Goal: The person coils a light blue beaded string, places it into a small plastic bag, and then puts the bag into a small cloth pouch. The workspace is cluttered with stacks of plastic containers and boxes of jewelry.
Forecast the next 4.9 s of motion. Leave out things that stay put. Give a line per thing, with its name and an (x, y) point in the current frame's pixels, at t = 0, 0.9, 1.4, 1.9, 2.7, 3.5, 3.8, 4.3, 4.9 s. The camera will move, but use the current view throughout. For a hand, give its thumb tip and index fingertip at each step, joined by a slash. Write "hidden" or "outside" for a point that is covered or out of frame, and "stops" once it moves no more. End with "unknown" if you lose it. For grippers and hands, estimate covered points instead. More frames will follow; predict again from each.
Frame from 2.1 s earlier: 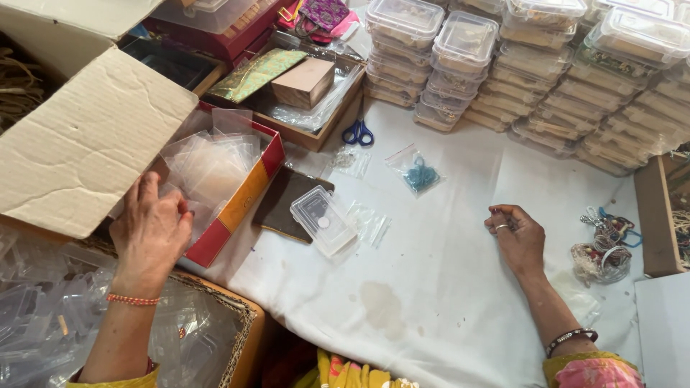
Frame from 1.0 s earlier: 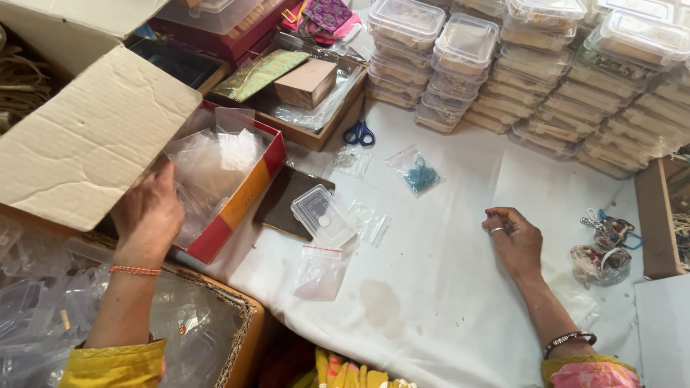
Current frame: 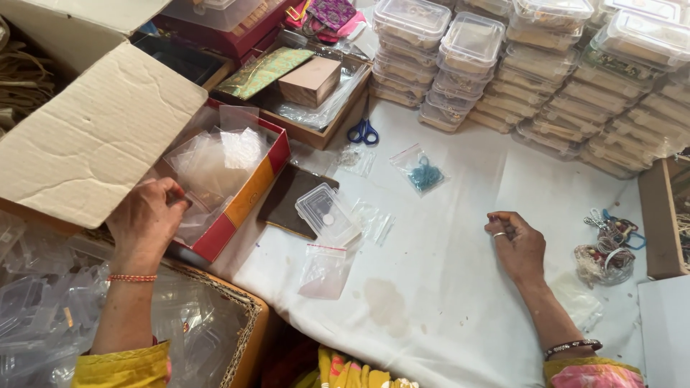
empty clear zip bag: hidden (255, 122) (310, 149) (394, 237) stops
left hand: (187, 205)/(177, 191) (241, 107)/(241, 101) (300, 143)/(302, 122) (218, 139)/(215, 139) (225, 132)/(228, 128) (216, 171)/(215, 152) (232, 189)/(225, 158) (229, 154)/(226, 149) (406, 212)/(406, 204)
right hand: (494, 222)/(491, 218) (494, 220)/(491, 216) (493, 221)/(490, 218) (493, 222)/(489, 218) (492, 224)/(487, 219) (492, 223)/(488, 218) (492, 223)/(489, 219) (492, 223)/(489, 219) (473, 226)/(500, 196)

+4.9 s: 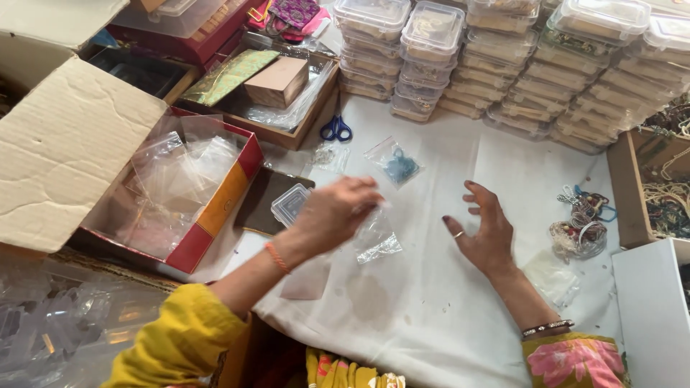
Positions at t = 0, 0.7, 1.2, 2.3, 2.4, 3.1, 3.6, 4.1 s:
clear plastic box with red sticker: (296, 208) (311, 217) (356, 154) (496, 176) (492, 177) (476, 180) (483, 178) (483, 179)
empty clear zip bag: (305, 278) (305, 278) (305, 278) (305, 278) (305, 278) (312, 270) (316, 186) (316, 186)
empty clear zip bag: (374, 237) (374, 237) (374, 237) (367, 226) (357, 221) (331, 180) stops
empty clear zip bag: (395, 202) (451, 206) (455, 189) (438, 218) (438, 218) (438, 218) (438, 218) (425, 222)
left hand: (376, 209)/(376, 201) (285, 226)/(318, 193) (347, 189)/(335, 137) (371, 270)/(383, 232) (359, 258)/(377, 226) (303, 281)/(310, 264) (394, 232)/(410, 197) (422, 235)/(423, 227)
right hand: (446, 217)/(468, 185) (467, 202)/(466, 197) (475, 205)/(466, 208) (504, 192)/(519, 184) (499, 193)/(515, 185) (491, 194)/(505, 187) (496, 191)/(511, 185) (496, 191)/(510, 185)

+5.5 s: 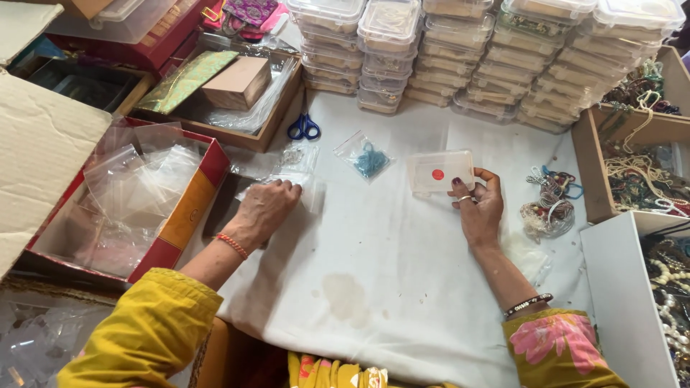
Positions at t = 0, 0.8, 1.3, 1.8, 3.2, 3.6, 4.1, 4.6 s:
clear plastic box with red sticker: (441, 174) (440, 172) (420, 172) (414, 179) (433, 188) (433, 203) (428, 192) (428, 192)
small bag of light blue beads: (367, 158) (367, 158) (367, 158) (367, 158) (373, 158) (366, 144) (411, 189) (434, 197)
empty clear zip bag: (286, 188) (251, 199) stops
left hand: (286, 198)/(289, 194) (384, 190)/(377, 157) (394, 173)/(400, 147) (406, 187)/(394, 151) (361, 159)/(354, 140) (358, 144)/(347, 127) (416, 192)/(420, 167) (421, 199)/(425, 198)
right hand: (456, 181)/(470, 172) (463, 180)/(469, 173) (434, 196)/(454, 161) (435, 190)/(438, 177) (482, 174)/(472, 174) (476, 177)/(493, 164) (435, 195)/(435, 189) (445, 194)/(448, 188)

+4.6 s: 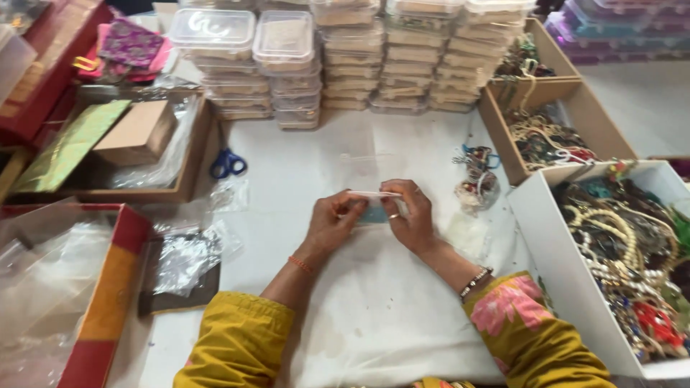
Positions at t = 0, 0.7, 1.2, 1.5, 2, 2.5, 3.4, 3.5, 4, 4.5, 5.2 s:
small bag of light blue beads: (373, 208) (369, 208) (366, 210) (368, 210) (375, 216) (389, 205) (381, 197) stops
left hand: (365, 205)/(369, 203) (358, 198)/(363, 196) (359, 197)/(359, 199) (360, 196)/(360, 198) (368, 203)/(366, 195) (331, 168)/(325, 152) outside outside outside outside outside
right hand: (385, 196)/(386, 189) (383, 201)/(383, 188) (386, 197)/(390, 189) (387, 197)/(389, 190) (392, 195)/(392, 188) (409, 183)/(405, 184) stops

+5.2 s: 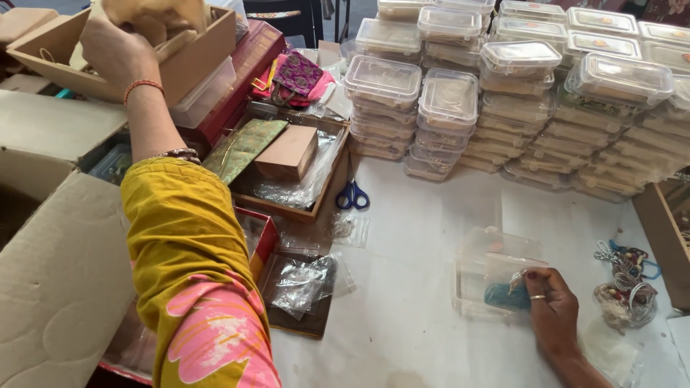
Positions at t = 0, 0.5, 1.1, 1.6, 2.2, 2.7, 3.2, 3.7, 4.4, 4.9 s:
bunch of beige cloth pouches: (154, 17) (154, 17) (144, 18) (132, 36) (222, 108) (272, 177) (249, 163) (266, 200) (281, 229) (281, 229)
beige drawstring cloth pouch: hidden hidden hidden hidden hidden hidden hidden (259, 179) (257, 172) (399, 159)
beige drawstring cloth pouch: hidden hidden hidden hidden (306, 191) (334, 192) stops
left hand: (124, 33)/(118, 28) (182, 47)/outside (133, 11)/(107, 18) outside (174, 58)/(163, 59) (227, 153)/(228, 145) (223, 192)/(214, 159) (242, 181)/(244, 153) (250, 172)/(247, 151) (374, 152)/(379, 151)

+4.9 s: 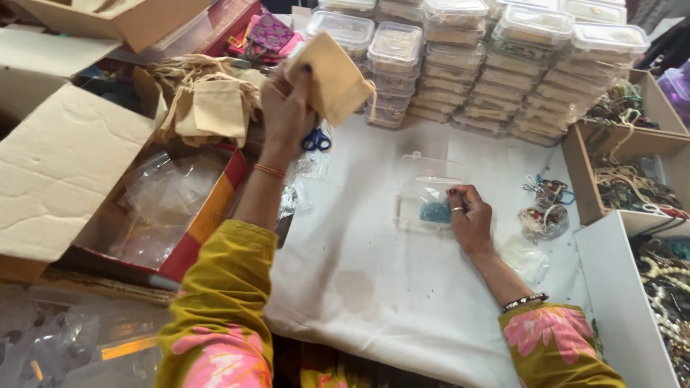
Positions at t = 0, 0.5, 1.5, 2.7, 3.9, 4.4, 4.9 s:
small bag of light blue beads: (437, 205) (445, 197) (451, 194) (432, 197) (397, 206) (402, 198) (400, 211)
beige drawstring cloth pouch: (330, 79) (363, 175) (362, 172) (367, 179) (382, 175) (380, 168) (392, 184)
left hand: (306, 70)/(313, 72) (354, 168)/(349, 154) (369, 185)/(367, 171) (374, 190)/(378, 197) (395, 198)/(389, 177) (381, 182)/(386, 180) (391, 208)/(395, 184)
right hand: (452, 191)/(450, 193) (461, 189)/(459, 190) (469, 186)/(468, 187) (435, 195)/(442, 192) (415, 208)/(417, 197) (408, 210)/(410, 193) (395, 217)/(400, 204)

